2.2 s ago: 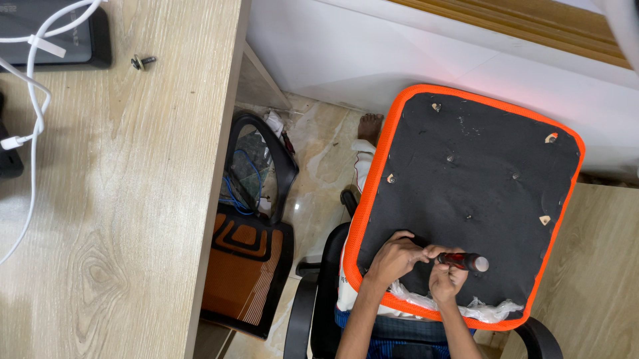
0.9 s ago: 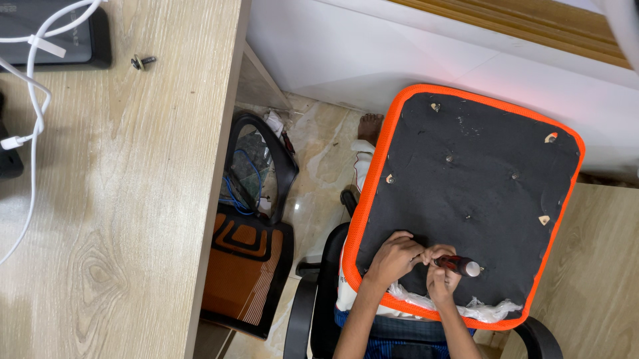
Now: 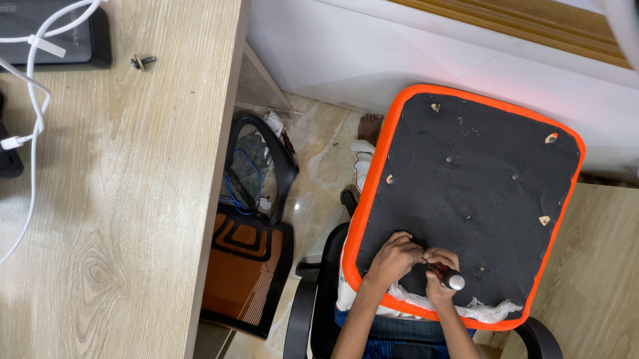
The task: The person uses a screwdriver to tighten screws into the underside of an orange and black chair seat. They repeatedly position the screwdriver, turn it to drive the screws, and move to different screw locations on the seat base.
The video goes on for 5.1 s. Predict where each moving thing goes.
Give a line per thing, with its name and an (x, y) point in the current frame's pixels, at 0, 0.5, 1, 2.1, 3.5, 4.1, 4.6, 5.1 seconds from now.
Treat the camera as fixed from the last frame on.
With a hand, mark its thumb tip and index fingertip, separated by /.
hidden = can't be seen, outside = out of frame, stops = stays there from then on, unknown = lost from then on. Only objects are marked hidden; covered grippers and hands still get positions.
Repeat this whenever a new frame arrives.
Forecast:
red and black screwdriver: (444, 272) (453, 268) (454, 262) (457, 270) stops
right hand: (427, 274)/(430, 258) (441, 271)/(436, 254) (440, 269)/(436, 254) (441, 273)/(441, 257) (442, 279)/(450, 257) (434, 271)/(436, 259) (442, 274)/(449, 256) (434, 281)/(440, 259)

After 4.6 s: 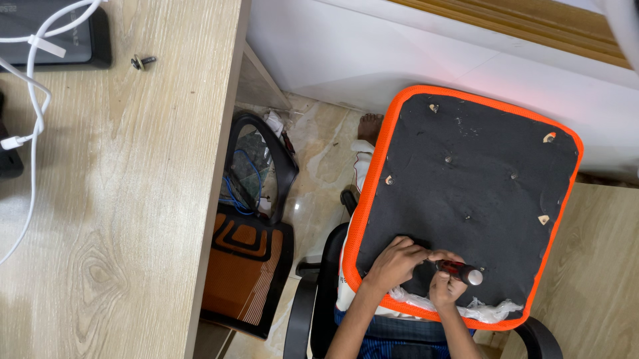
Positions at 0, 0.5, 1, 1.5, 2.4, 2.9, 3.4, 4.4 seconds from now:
red and black screwdriver: (454, 268) (454, 271) (456, 269) (459, 272) (457, 276) (449, 281) (459, 273) (458, 272)
right hand: (442, 274)/(449, 256) (434, 281)/(439, 259) (441, 275)/(440, 258) (439, 273)/(446, 256) (444, 279)/(445, 263) (430, 278)/(441, 263) (440, 277)/(444, 259) (438, 273)/(443, 259)

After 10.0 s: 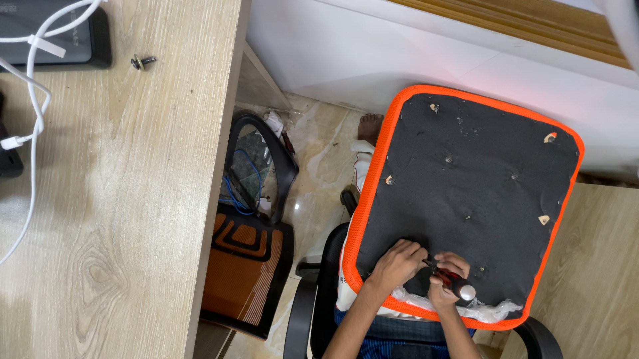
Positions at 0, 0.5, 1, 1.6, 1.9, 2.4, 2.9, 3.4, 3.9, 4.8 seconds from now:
red and black screwdriver: (449, 279) (456, 279) (454, 279) (460, 277) (462, 275) (459, 274) (443, 251) (455, 219) (447, 214) (446, 215)
left hand: (424, 264)/(423, 257) (424, 262)/(428, 262) (428, 264)/(426, 259) (428, 264)/(425, 261) (431, 266)/(422, 261) (431, 265)/(422, 261) (420, 257)/(424, 256) (415, 246)/(418, 239) (411, 241)/(413, 231) (410, 242)/(412, 233)
right hand: (429, 280)/(438, 264) (437, 279)/(443, 264) (435, 279)/(444, 264) (445, 279)/(448, 262) (442, 277)/(448, 261) (442, 276)/(439, 258) (440, 258)/(438, 251) (416, 257)/(420, 255) (421, 268)/(416, 259) (418, 261)/(422, 253)

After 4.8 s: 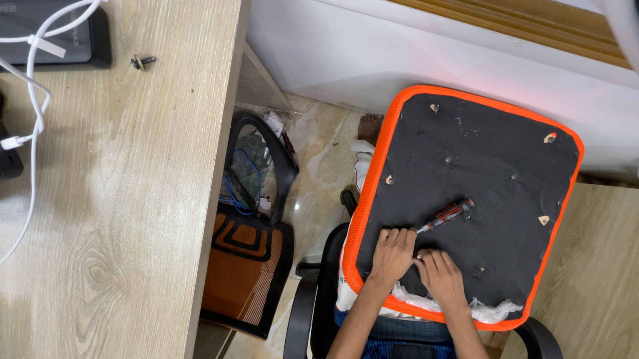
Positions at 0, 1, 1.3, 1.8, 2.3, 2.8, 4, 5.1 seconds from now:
red and black screwdriver: (446, 214) (444, 214) (441, 214) (487, 212) (509, 201) (506, 219) (509, 229) (505, 229)
orange and black chair seat: (464, 206) (459, 205) (455, 206) (449, 203) (437, 199) (436, 206) stops
small metal screw: (418, 257) (530, 230) (531, 230) (526, 225) (494, 215) (455, 258) (462, 266) (478, 263)
left hand: (409, 242)/(412, 232) (401, 242)/(407, 231) (400, 239)/(405, 232) (441, 235)/(446, 230) (456, 225)/(467, 219) (451, 234)/(462, 226) (453, 242)/(464, 238) (462, 256)/(459, 250)
right hand: (418, 260)/(422, 252) (532, 236)/(532, 234) (533, 232)/(534, 231) (528, 228)/(531, 228) (494, 218)/(496, 214) (456, 262)/(456, 253) (466, 272)/(468, 264) (482, 266)/(484, 258)

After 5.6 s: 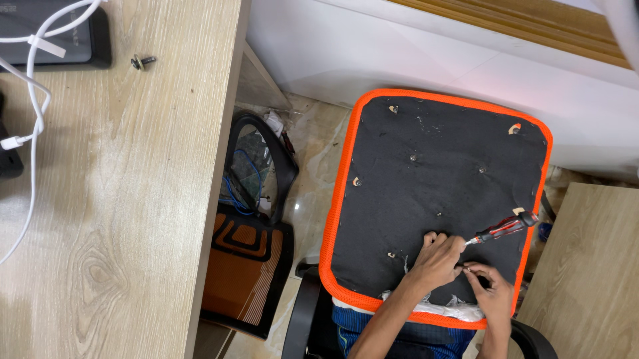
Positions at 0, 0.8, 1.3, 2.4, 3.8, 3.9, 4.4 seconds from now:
left hand: (461, 268)/(460, 251) (453, 263)/(459, 256) (469, 253)/(456, 256) stops

